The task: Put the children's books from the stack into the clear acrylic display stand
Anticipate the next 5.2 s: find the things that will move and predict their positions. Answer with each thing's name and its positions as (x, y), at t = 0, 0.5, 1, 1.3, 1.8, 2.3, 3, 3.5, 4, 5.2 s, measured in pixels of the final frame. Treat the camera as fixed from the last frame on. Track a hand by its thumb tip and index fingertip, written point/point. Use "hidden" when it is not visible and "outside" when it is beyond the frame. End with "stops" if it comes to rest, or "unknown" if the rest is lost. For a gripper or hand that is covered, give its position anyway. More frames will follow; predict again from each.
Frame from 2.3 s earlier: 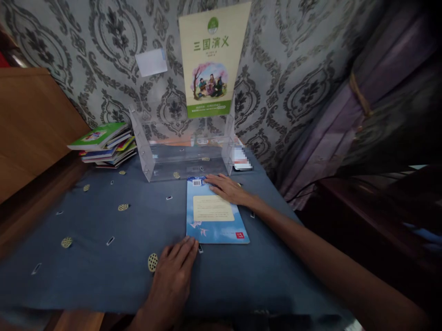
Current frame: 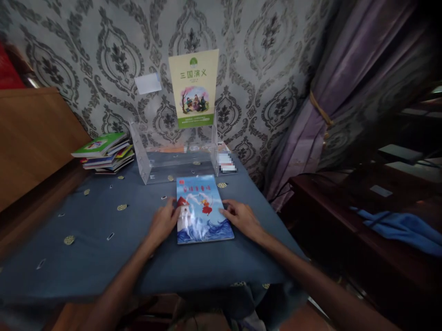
left hand: (181, 206)/(180, 201) (178, 199)/(180, 198) (177, 195)/(182, 189) (178, 194)/(183, 190) (179, 194)/(183, 190) (188, 195)/(189, 186) (210, 194)/(217, 189) (220, 223)/(232, 218) (225, 244)/(243, 240) (176, 187)/(182, 181)
right hand: (219, 208)/(217, 205) (221, 209)/(220, 206) (175, 192)/(173, 186) (177, 194)/(175, 187) (208, 184)/(203, 180) (213, 173)/(207, 175) (214, 173)/(206, 175) (213, 175)/(206, 175) (211, 179)/(206, 177) (172, 230)/(168, 217)

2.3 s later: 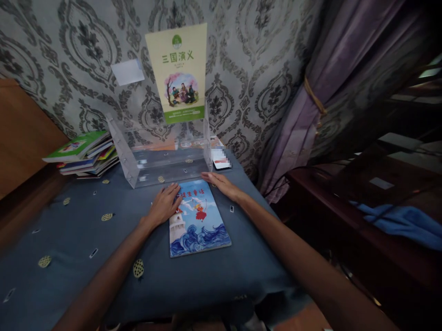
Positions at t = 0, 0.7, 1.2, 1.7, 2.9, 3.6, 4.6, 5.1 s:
left hand: (180, 197)/(181, 188) (203, 195)/(211, 188) (215, 228)/(228, 221) (221, 253)/(241, 248) (166, 190)/(173, 182) (168, 192)/(174, 185) (179, 197)/(181, 189) (202, 193)/(203, 182)
right hand: (206, 173)/(199, 174) (206, 172)/(199, 174) (205, 174)/(199, 175) (204, 179)/(198, 176) (163, 240)/(159, 225) (186, 279)/(176, 245) unknown

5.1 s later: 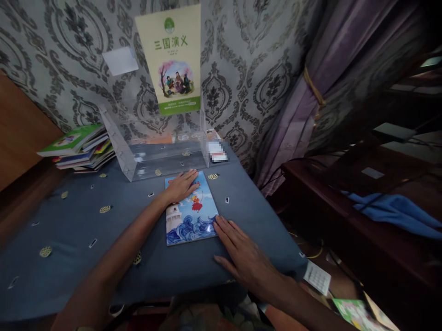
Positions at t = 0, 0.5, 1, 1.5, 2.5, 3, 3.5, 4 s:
left hand: (198, 185)/(199, 175) (203, 191)/(207, 182) (198, 188)/(200, 179) (199, 187)/(200, 179) (203, 197)/(203, 182) (200, 192)/(198, 179) (200, 193)/(200, 181) (200, 196)/(206, 190)
right hand: (216, 256)/(212, 223) (209, 270)/(202, 237) (195, 209)/(195, 188) (192, 202)/(198, 178) (200, 208)/(200, 181) (198, 202)/(195, 177) (205, 216)/(199, 194) (211, 239)/(202, 217)

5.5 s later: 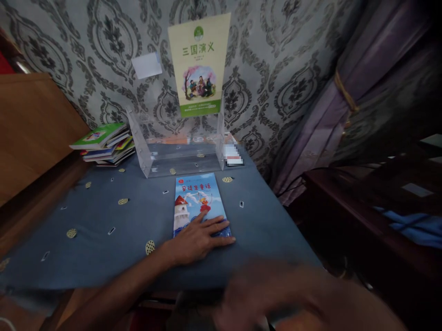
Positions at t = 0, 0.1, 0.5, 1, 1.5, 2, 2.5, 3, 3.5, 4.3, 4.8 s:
left hand: (215, 245)/(232, 241) (217, 249)/(231, 242) (216, 262)/(229, 244) (193, 234)/(199, 213) (191, 212)/(187, 193) (190, 207)/(185, 190) (187, 195)/(181, 182) (190, 192)/(186, 181) (192, 190)/(187, 180) (201, 186)/(198, 179) (205, 186)/(206, 179)

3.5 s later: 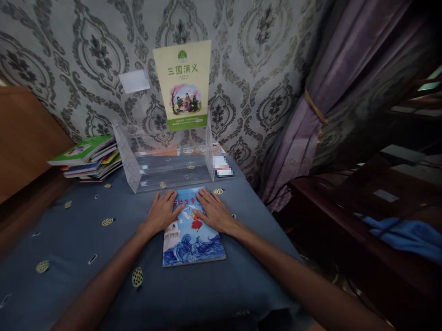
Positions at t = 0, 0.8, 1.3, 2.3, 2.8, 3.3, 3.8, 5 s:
left hand: (182, 204)/(178, 194) (192, 200)/(189, 192) (196, 199)/(197, 192) (204, 199)/(206, 191) (201, 198)/(203, 191) (205, 204)/(209, 196) (202, 201)/(207, 194) (206, 213)/(212, 207)
right hand: (193, 210)/(195, 195) (194, 210)/(194, 195) (199, 204)/(198, 192) (203, 202)/(200, 189) (201, 204)/(200, 190) (205, 221)/(202, 204) (202, 218)/(201, 201) (209, 239)/(204, 217)

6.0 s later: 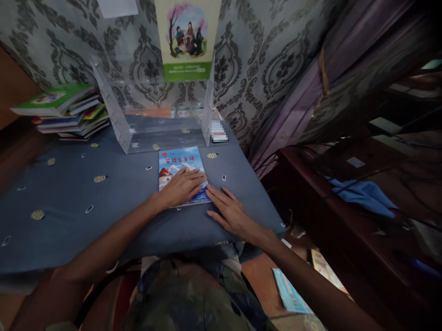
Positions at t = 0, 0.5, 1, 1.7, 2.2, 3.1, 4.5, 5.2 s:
blue children's book with lighthouse and waves cover: (182, 176) (182, 176) (182, 176) (182, 176) (182, 176) (182, 176) (191, 175) (193, 146)
left hand: (201, 188)/(207, 181) (204, 205)/(211, 193) (204, 222)/(205, 199) (184, 227)/(180, 204) (180, 219)/(180, 202) (174, 166)/(173, 157) (169, 156)/(167, 154) (158, 126)/(168, 134)
right hand: (208, 211)/(202, 189) (212, 218)/(204, 196) (213, 219)/(205, 198) (191, 225)/(183, 203) (191, 223)/(184, 202) (187, 162)/(189, 152) (196, 155)/(196, 148) (215, 122)/(197, 129)

